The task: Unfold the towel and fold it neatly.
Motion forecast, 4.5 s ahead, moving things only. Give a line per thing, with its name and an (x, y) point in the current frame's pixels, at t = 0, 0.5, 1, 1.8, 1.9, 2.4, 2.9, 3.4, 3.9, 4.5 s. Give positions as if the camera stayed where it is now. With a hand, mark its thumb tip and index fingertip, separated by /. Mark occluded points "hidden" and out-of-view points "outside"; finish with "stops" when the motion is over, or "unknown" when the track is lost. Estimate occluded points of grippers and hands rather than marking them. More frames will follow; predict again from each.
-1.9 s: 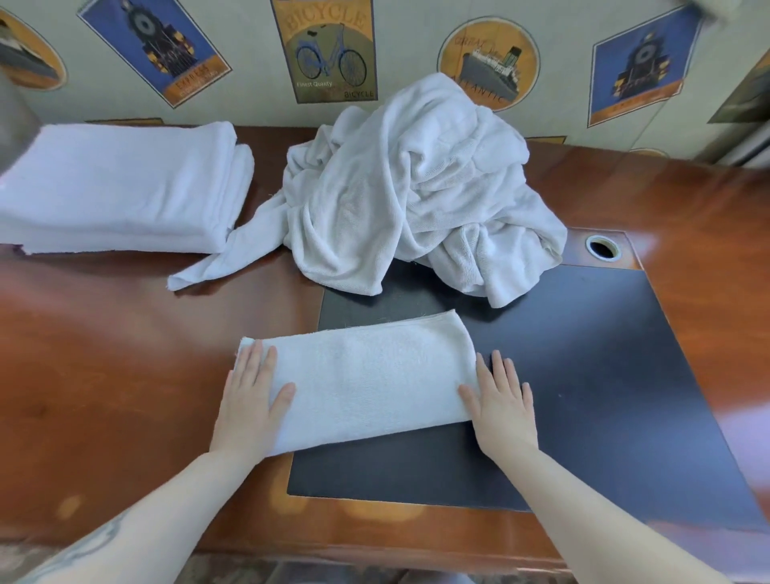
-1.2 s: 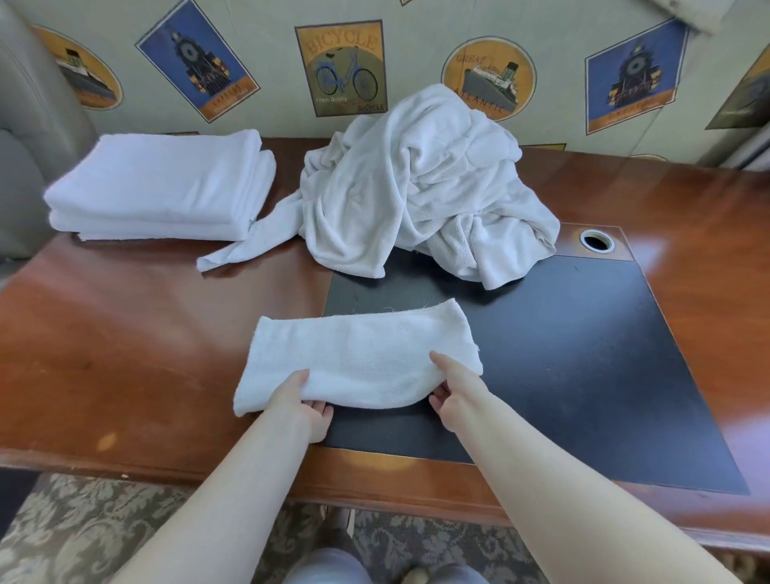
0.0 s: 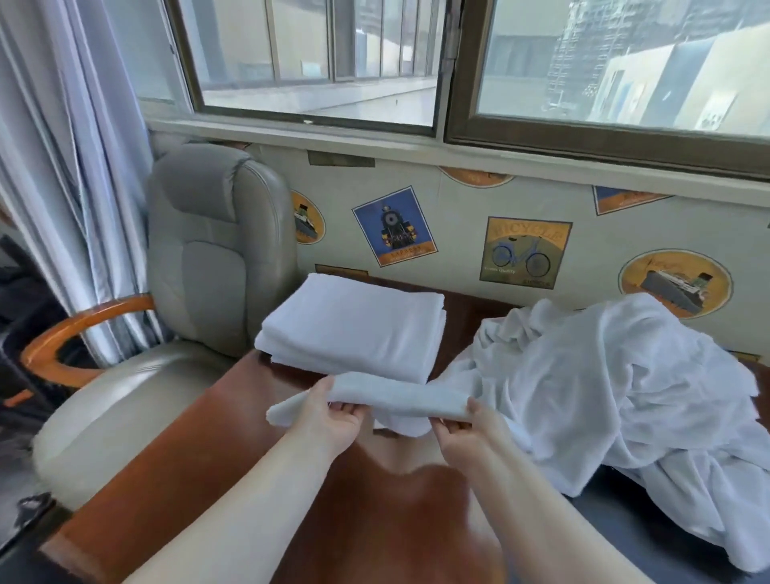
small folded white towel: (391, 396) (359, 252) (354, 326) (352, 316) stops
left hand: (340, 373)/(348, 375) (318, 255)/(321, 251) (308, 332)/(308, 326) (333, 305)/(326, 288) stops
right hand: (460, 398)/(456, 401) (403, 275)/(408, 270) (383, 355)/(388, 351) (397, 325)/(415, 309) (397, 324)/(415, 307) (392, 324)/(413, 308) (370, 316)/(400, 302) (371, 316)/(400, 302) (371, 318)/(400, 303) (396, 327)/(408, 308)

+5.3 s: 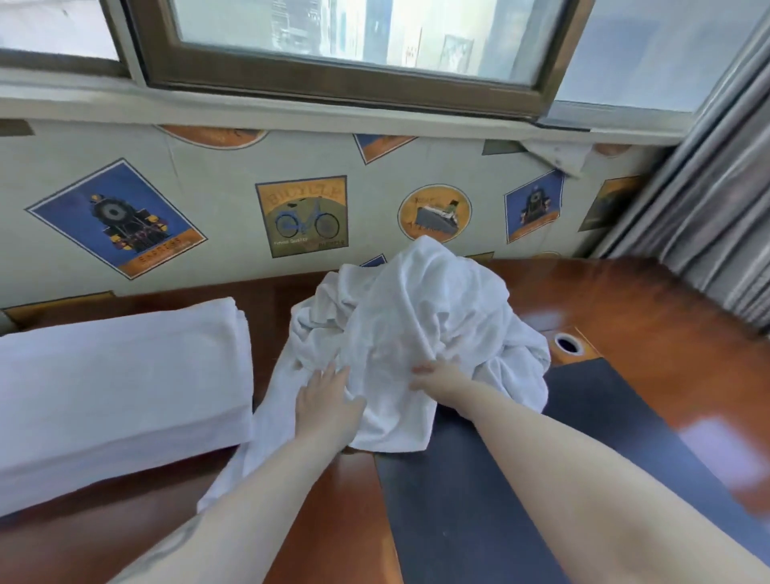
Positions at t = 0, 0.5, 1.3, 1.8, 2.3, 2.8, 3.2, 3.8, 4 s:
large white bath towel: (415, 337) (430, 409) (450, 488) (491, 555) (584, 540) (620, 542) (698, 532) (648, 498) (711, 492)
right hand: (415, 387)/(415, 371) (492, 561)/(480, 558) (507, 497)/(507, 492) (583, 563)/(598, 567) (666, 483)/(659, 443) (648, 517)/(631, 529) (646, 486)/(657, 494) (576, 399)/(587, 402) (648, 365)/(643, 339)

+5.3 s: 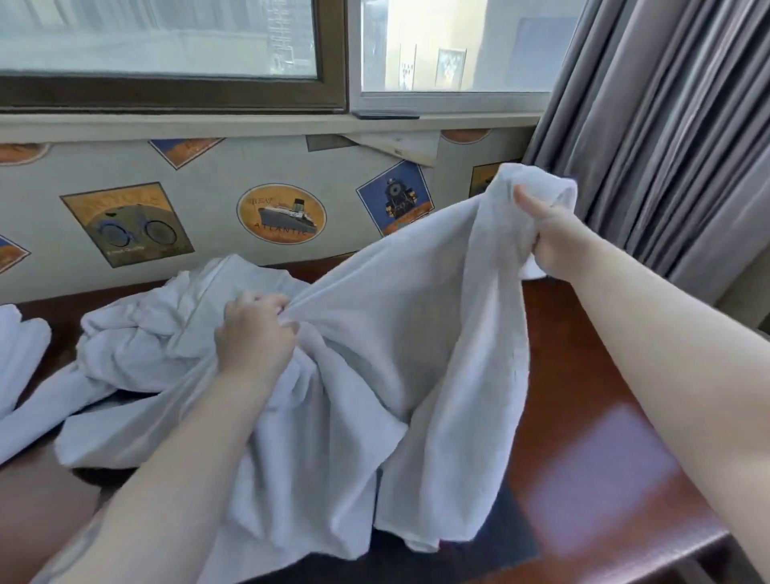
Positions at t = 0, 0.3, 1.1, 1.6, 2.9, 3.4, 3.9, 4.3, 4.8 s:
large white bath towel: (355, 391) (380, 371) (380, 371) (418, 405) (58, 509) (117, 510) (109, 474) (85, 495) outside
left hand: (294, 325)/(285, 305) (386, 452)/(373, 399) (385, 495)/(396, 432) (386, 545)/(394, 561) (139, 533)/(135, 513) outside outside outside outside
right hand: (506, 180)/(508, 205) (433, 435)/(488, 419) (511, 469)/(528, 420) (438, 531)/(443, 537) outside (122, 508)/(111, 474) outside (105, 532)/(140, 474) (53, 438)/(36, 424)

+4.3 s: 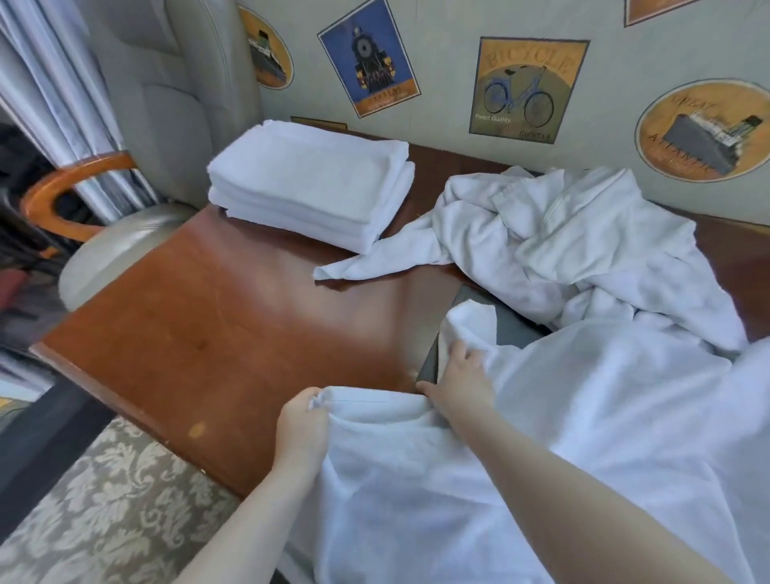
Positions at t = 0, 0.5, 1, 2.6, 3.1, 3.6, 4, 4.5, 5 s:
large white bath towel: (565, 440) (453, 408) (329, 306) hidden hidden (398, 454) (421, 474) (423, 478) (557, 440)
left hand: (319, 409)/(327, 419) (324, 361)/(312, 360) (254, 291)/(246, 290) unknown
right hand: (423, 386)/(455, 356) (441, 299)/(426, 275) (271, 245)/(281, 219) unknown

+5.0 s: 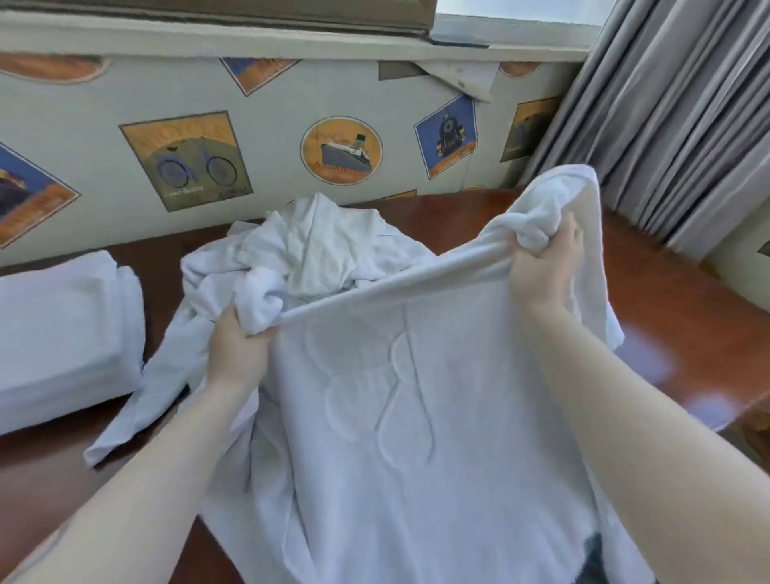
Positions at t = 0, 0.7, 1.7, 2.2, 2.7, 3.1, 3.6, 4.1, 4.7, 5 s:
large white bath towel: (409, 397) (416, 314) (350, 367) (334, 372) (301, 390) (319, 351) (235, 372) (135, 397) (197, 388) (268, 386)
left hand: (287, 317)/(273, 305) (337, 384)/(297, 358) (152, 473)/(191, 483) unknown
right hand: (526, 228)/(532, 225) (391, 434)/(382, 404) (119, 571)/(109, 559) (279, 531)/(278, 516) (146, 496)/(125, 442) (173, 414)/(179, 355) unknown

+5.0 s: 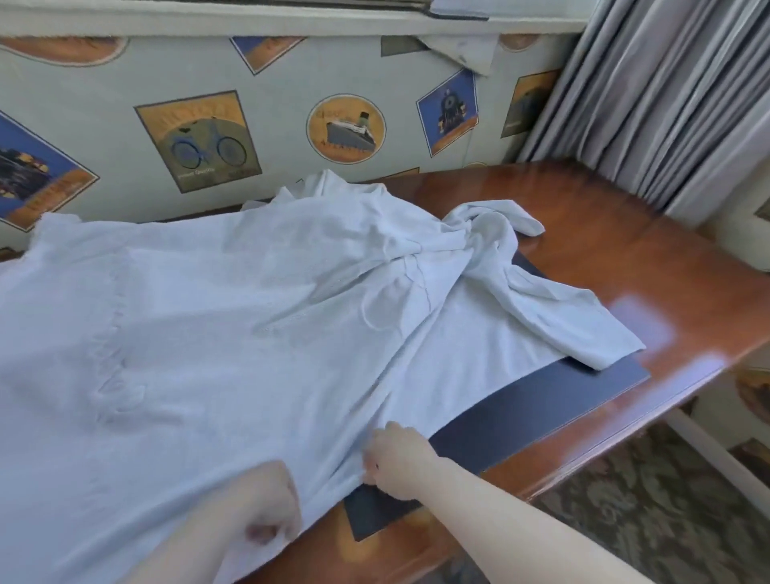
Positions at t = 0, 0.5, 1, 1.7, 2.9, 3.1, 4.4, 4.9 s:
large white bath towel: (295, 343) (343, 333) (403, 320) (452, 314) (458, 306) (453, 299) (443, 328) (443, 328)
left hand: (288, 534)/(297, 523) (447, 457)/(447, 438) unknown
right hand: (369, 475)/(383, 477) (466, 416)/(467, 399) (510, 457)/(510, 456) (580, 343)/(574, 340) (551, 206)/(540, 235) (558, 209)/(548, 211) (641, 304)/(638, 281) (593, 349)/(570, 322)

